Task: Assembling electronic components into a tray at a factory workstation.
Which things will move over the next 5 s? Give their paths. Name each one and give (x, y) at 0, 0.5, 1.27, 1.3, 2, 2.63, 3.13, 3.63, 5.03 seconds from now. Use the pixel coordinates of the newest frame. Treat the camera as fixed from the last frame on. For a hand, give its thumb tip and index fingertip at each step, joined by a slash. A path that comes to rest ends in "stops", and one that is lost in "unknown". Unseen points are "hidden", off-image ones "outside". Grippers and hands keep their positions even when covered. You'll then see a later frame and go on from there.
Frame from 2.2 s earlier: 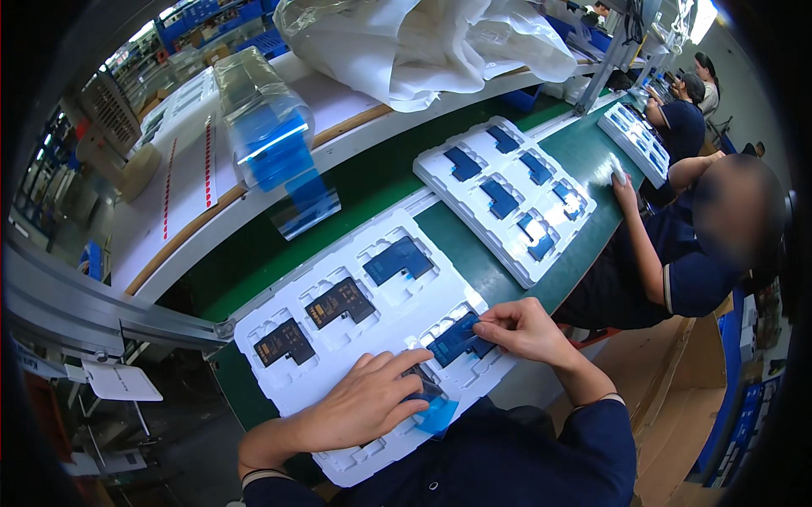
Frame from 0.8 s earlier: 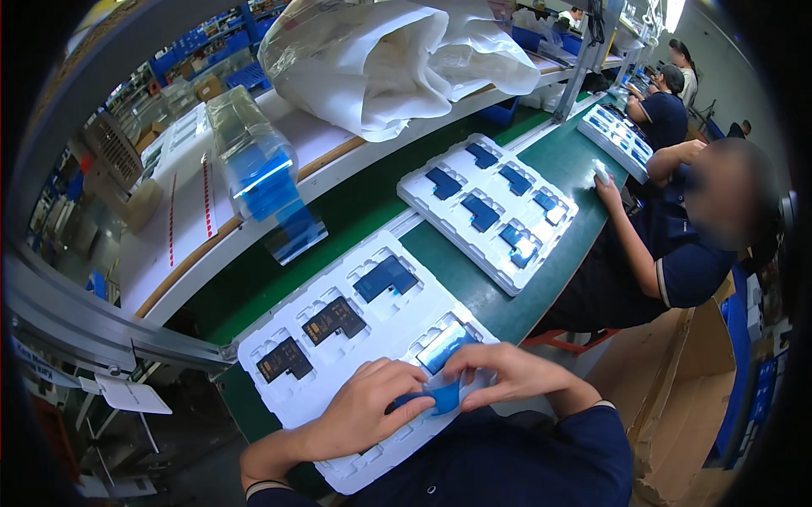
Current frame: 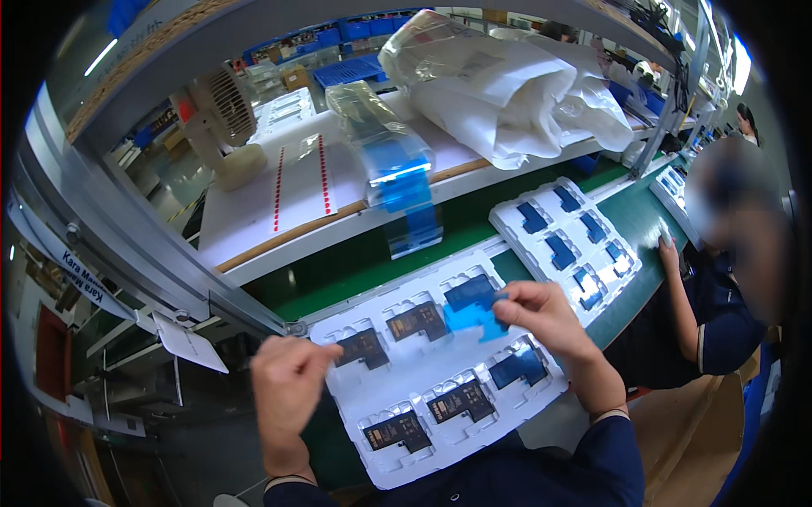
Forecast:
blue protective film: (475, 319) (416, 324) stops
clear film backing strip: (415, 231) (415, 231) (415, 231) (415, 231) (415, 231) (415, 231) (415, 231) (402, 231) (329, 434)
left hand: (339, 346)/(322, 360) (375, 362)/(379, 346) (382, 357)/(384, 341) (382, 356)/(384, 341) (386, 356)/(393, 338) (385, 359)/(393, 336) (325, 350)/(332, 343) outside (447, 433)/(448, 412)
right hand: (496, 308)/(490, 315) (427, 312)/(437, 319) (426, 314)/(438, 322) (426, 314)/(438, 322) (426, 316)/(435, 322) (428, 319)/(442, 317) (450, 277)/(451, 262) (407, 252)/(412, 253) (462, 430)/(459, 417)

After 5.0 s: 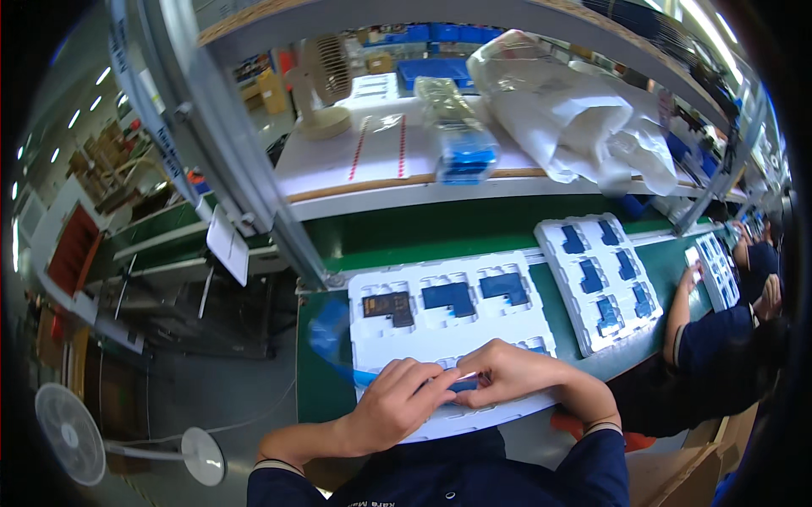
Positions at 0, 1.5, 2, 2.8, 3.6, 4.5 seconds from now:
clear film backing strip: (345, 360) (400, 370) hidden hidden hidden hidden
left hand: (448, 400)/(456, 375) (439, 330)/(442, 346) (395, 380)/(402, 381) (408, 401)/(426, 384) (412, 402)/(435, 384) (430, 411)/(451, 395)
right hand: (462, 402)/(462, 390) (474, 366)/(468, 353) (494, 374)/(493, 380) (480, 375)/(483, 381) (480, 376)/(482, 379) (437, 427)/(443, 403)

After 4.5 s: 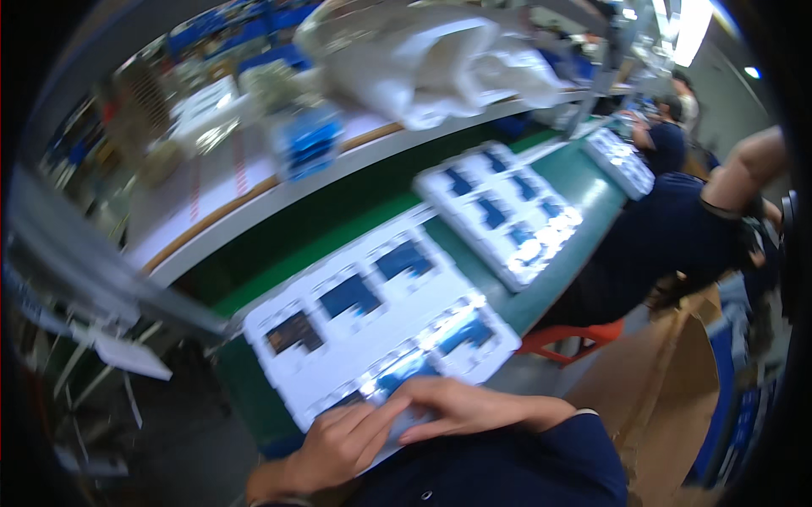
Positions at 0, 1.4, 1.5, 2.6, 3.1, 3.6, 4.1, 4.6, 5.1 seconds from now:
blue protective film: hidden hidden hidden (409, 358) (405, 308) (297, 336) stops
blue protective film: hidden hidden hidden (334, 385) (322, 401) (319, 390) stops
clear film backing strip: hidden hidden hidden (358, 379) (306, 406) (306, 399) stops
left hand: (390, 424)/(402, 402) (365, 414)/(365, 397) (366, 414)/(365, 397) (294, 383)/(271, 405) (281, 373)/(280, 363) (287, 374)/(272, 353) stops
right hand: (407, 435)/(398, 407) (382, 422)/(380, 395) (383, 422)/(379, 396) (439, 337)/(436, 327) (427, 300)/(424, 303) (310, 320)/(320, 327) stops

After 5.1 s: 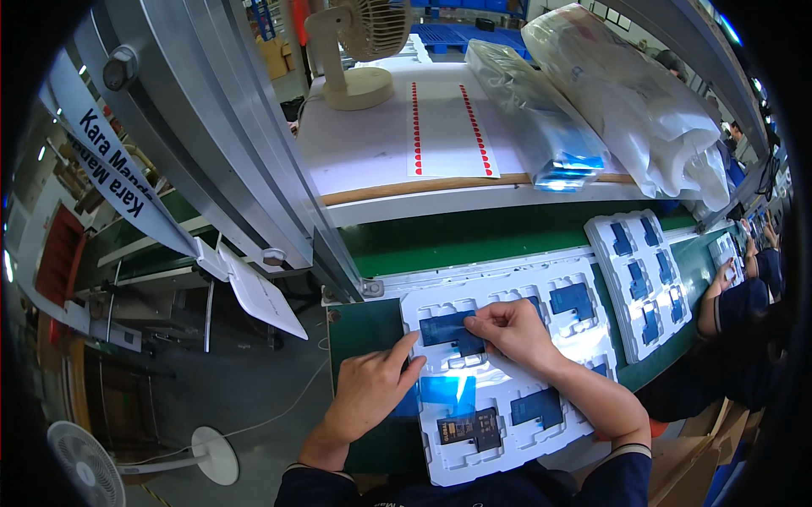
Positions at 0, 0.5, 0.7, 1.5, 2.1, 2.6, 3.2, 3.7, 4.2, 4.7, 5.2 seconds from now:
blue protective film: (448, 392) (458, 398) (461, 398) (470, 396) hidden hidden (509, 354) (552, 416) (471, 430) stops
blue protective film: (406, 402) (414, 402) (414, 400) hidden hidden hidden hidden (412, 464) (419, 473) stops
clear film backing strip: (429, 394) (435, 398) (434, 396) (433, 385) hidden hidden hidden (415, 468) (425, 476) stops
left hand: (420, 361)/(418, 337) (417, 362)/(430, 341) (416, 360)/(429, 345) (416, 378)/(394, 332) (402, 362)/(394, 359) (395, 367)/(389, 361) (365, 375)/(358, 373) (399, 468)/(404, 458) (415, 473)/(415, 464) stops
right hand: (469, 323)/(470, 330) (466, 327)/(468, 325) (477, 324)/(491, 317) (457, 402)/(488, 392) (442, 372)/(439, 360) (466, 331)/(461, 316) (498, 322)/(501, 328) (561, 395)/(554, 394) (491, 420)/(489, 416) stops

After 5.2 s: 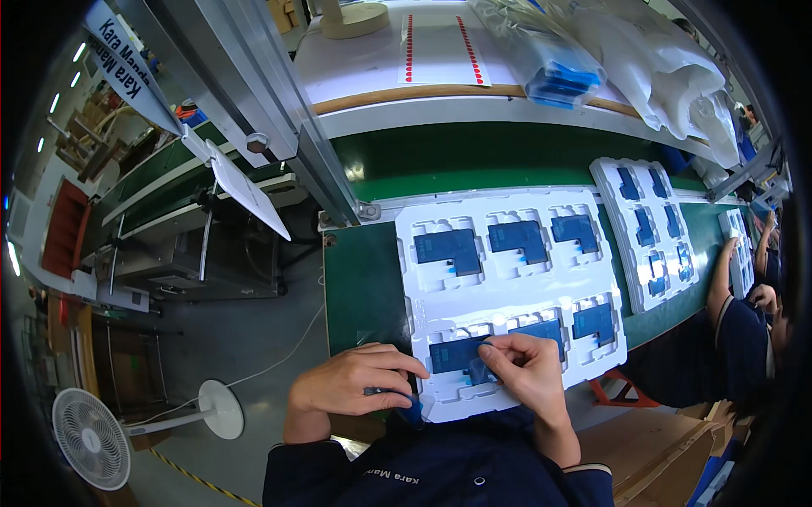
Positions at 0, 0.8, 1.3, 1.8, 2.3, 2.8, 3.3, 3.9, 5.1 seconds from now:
white plastic tray: (518, 295) (518, 295) (518, 295) (518, 295) (505, 286) (507, 273) (615, 220) (629, 223) (636, 213)
blue protective film: (461, 356) (462, 356) (461, 358) (480, 363) (480, 363) (480, 363) (480, 363) hidden hidden
blue protective film: (411, 409) (414, 408) (420, 405) (414, 395) (409, 389) (375, 393) (509, 321) (573, 299) (622, 218)
clear film backing strip: (420, 409) (422, 408) (426, 407) (420, 398) (413, 394) (378, 397) (507, 323) (573, 299) hidden
left hand: (405, 407)/(407, 397) (407, 408)/(407, 397) (412, 405)/(411, 393) (410, 398)/(409, 387) (409, 390)/(404, 382) (381, 395)/(375, 377) (500, 312)/(503, 272) (568, 295)/(571, 275) (538, 253)/(530, 253)
right hand: (484, 352)/(485, 348) (482, 352)/(484, 348) (479, 353)/(482, 348) (607, 303)/(616, 305) (613, 301)/(616, 309) (620, 295)/(605, 281) (661, 291)/(656, 278) (650, 286)/(643, 297) (639, 214)/(633, 218)

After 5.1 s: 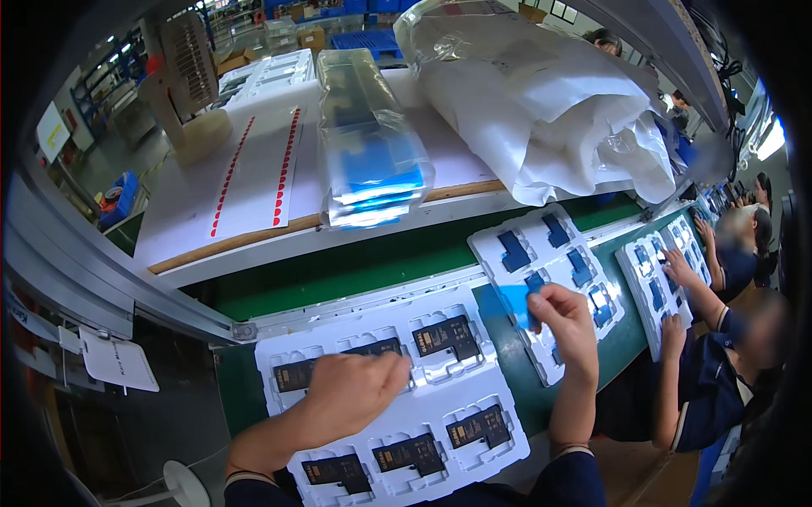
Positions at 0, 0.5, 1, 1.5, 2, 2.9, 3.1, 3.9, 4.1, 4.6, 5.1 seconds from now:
blue protective film: (514, 303) (447, 339) stops
clear film backing strip: hidden hidden hidden hidden hidden (342, 310) (197, 455) outside outside hidden hidden
left hand: (399, 371)/(392, 370) (405, 380)/(406, 356) (407, 380)/(406, 356) (407, 381)/(406, 356) (405, 382)/(414, 353) (271, 381)/(287, 352) (148, 452)/(137, 436) outside outside (167, 496)/(155, 496) (367, 230)/(378, 194)
right hand: (535, 296)/(529, 299) (462, 329)/(467, 336) (464, 330)/(468, 338) (463, 330)/(466, 336) (461, 332)/(465, 336) (477, 304)/(485, 320) (493, 290)/(499, 306) (496, 276)/(492, 264) (507, 266)/(503, 253) (476, 297)/(487, 311) (461, 307)/(470, 318)

